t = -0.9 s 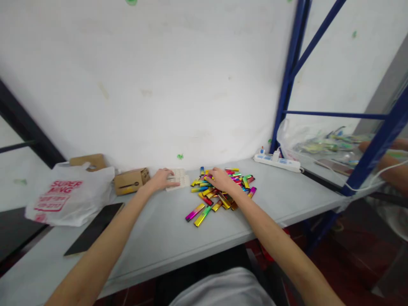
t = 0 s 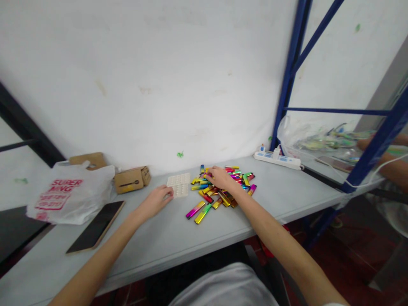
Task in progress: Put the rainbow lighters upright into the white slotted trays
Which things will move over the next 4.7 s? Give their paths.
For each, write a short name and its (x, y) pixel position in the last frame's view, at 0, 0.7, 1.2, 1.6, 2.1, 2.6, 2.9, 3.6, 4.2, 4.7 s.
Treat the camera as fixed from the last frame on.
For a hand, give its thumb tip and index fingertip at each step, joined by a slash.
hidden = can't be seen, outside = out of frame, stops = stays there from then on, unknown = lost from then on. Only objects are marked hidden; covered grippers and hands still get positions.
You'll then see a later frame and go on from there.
white slotted tray: (178, 190) (182, 181) (179, 181) (174, 192) (173, 198) (191, 193) (195, 191) stops
blue rainbow lighter: (202, 170) (202, 170) (202, 170) (199, 165) (194, 159) (206, 165) (205, 167) (205, 168) (192, 177) (186, 182)
left hand: (171, 197)/(171, 199) (178, 185)/(177, 183) (177, 186)/(174, 185) (169, 199)/(167, 195) (162, 209)/(163, 193) (186, 203)/(181, 193) (192, 199)/(186, 190) (190, 200)/(188, 187) stops
right hand: (205, 176)/(207, 176) (207, 176)/(208, 175) (208, 175)/(209, 173) (200, 164)/(200, 163) (194, 163)/(193, 161) (203, 164)/(203, 169) (201, 164)/(206, 176) (200, 167)/(203, 173) (190, 179)/(195, 183) (186, 184)/(189, 184)

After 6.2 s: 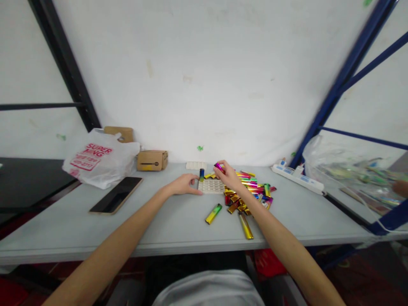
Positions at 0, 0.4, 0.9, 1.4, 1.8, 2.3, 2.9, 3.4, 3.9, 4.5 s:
magenta rainbow lighter: (219, 167) (220, 173) (214, 174) (204, 176) stops
green and gold lighter: (214, 213) (214, 213) (214, 213) (214, 213) (214, 213) (214, 213) (212, 185) (214, 176) (217, 174) (211, 175)
right hand: (214, 168)/(216, 168) (214, 171)/(220, 180) (210, 173)/(210, 176) (206, 176)/(206, 178) (204, 179)/(206, 180) (213, 205)/(208, 202) (210, 188)/(209, 184) (210, 174)/(208, 174) (213, 175)/(218, 183) (208, 175)/(209, 177)

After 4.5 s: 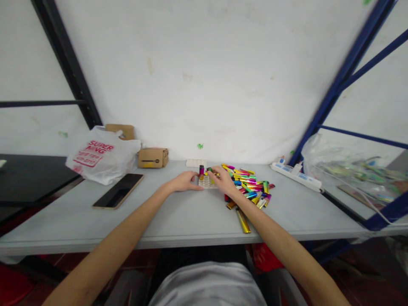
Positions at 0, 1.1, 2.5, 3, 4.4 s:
green and gold lighter: (210, 172) (202, 174) (201, 177) (201, 177) hidden
gold rainbow lighter: (243, 221) (243, 221) (217, 167) (217, 169) (202, 178)
right hand: (208, 172)/(208, 174) (204, 175)/(208, 178) (210, 165)/(217, 174) (212, 168)/(216, 176) (202, 177)/(206, 179)

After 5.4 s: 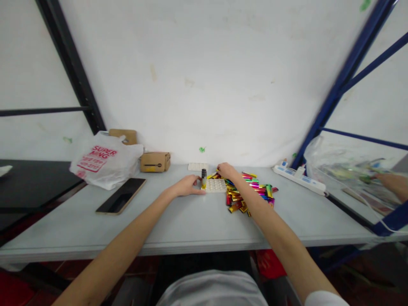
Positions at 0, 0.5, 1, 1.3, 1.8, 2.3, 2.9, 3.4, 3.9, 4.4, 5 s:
blue and gold lighter: (219, 169) (223, 167) (221, 173) (218, 172) (211, 181) (206, 186) (203, 185) (198, 185) stops
gold rainbow lighter: hidden hidden hidden hidden hidden hidden hidden hidden hidden (210, 172) (223, 166)
right hand: (218, 171)/(218, 171) (223, 163)/(221, 171) (219, 164)/(215, 175) (212, 169)/(216, 179) (205, 179)/(207, 184) (204, 179)/(207, 181) (203, 184)/(204, 184) (208, 179)/(211, 181) (214, 175)/(210, 172) (214, 171)/(214, 173) (224, 155)/(223, 158)

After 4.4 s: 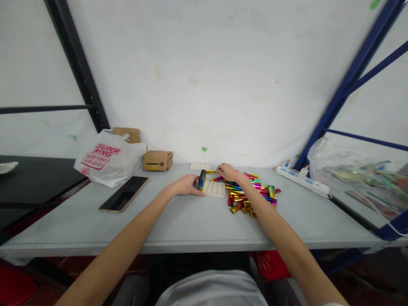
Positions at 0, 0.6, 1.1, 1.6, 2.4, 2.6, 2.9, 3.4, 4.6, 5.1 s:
gold rainbow lighter: (212, 172) (226, 166) (216, 172) (213, 174) (208, 177) stops
silvery gold lighter: (276, 221) (276, 221) (276, 221) (276, 221) (276, 221) (276, 221) (276, 221) hidden (213, 166) (214, 179)
right hand: (217, 171)/(216, 173) (227, 155)/(226, 158) (216, 163)/(214, 177) unknown

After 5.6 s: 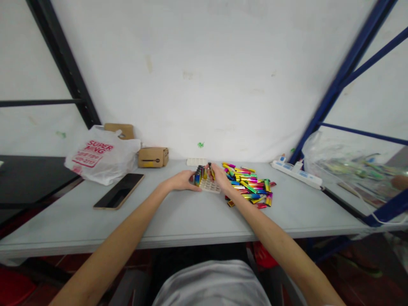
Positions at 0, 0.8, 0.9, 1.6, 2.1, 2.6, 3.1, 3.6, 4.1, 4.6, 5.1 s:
gold rainbow lighter: hidden hidden hidden hidden (230, 169) (226, 158) (222, 165) (220, 166) (216, 168) (210, 177) (207, 176)
right hand: (213, 162)/(206, 171) (206, 172)/(205, 170) (206, 172)/(205, 170) (225, 167)/(226, 161) (228, 169)/(227, 167) (226, 159)/(224, 158) (217, 162)/(221, 171) (215, 164)/(221, 173) (210, 166)/(215, 174) (206, 170)/(211, 177) (204, 176)/(209, 178)

